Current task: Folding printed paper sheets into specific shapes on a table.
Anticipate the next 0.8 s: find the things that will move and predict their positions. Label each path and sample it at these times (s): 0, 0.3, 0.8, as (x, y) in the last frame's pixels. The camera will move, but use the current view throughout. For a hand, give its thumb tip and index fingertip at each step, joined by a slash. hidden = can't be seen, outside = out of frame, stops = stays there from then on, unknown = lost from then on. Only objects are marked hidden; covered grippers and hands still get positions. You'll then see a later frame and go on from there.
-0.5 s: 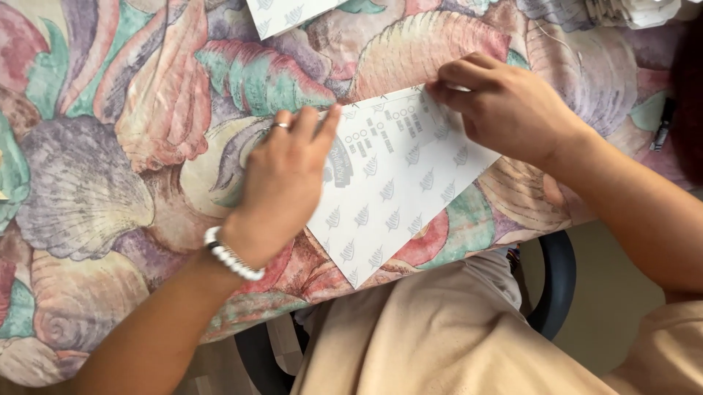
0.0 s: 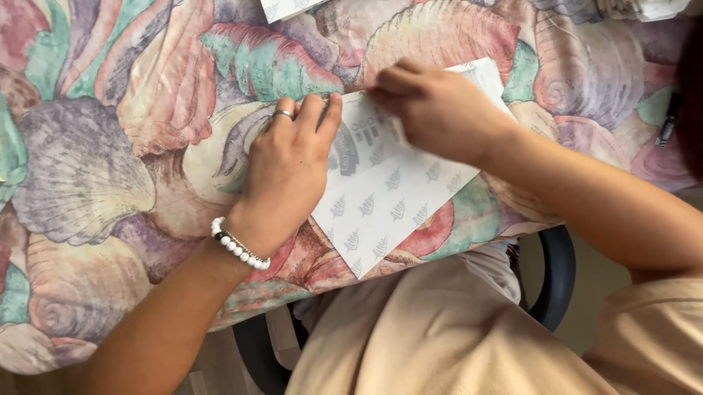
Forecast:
left hand: (308, 139)/(334, 97) (316, 135)/(338, 96) (436, 94)/(427, 63)
right hand: (395, 102)/(370, 97) (556, 60)/(519, 62) (602, 121)/(598, 96)

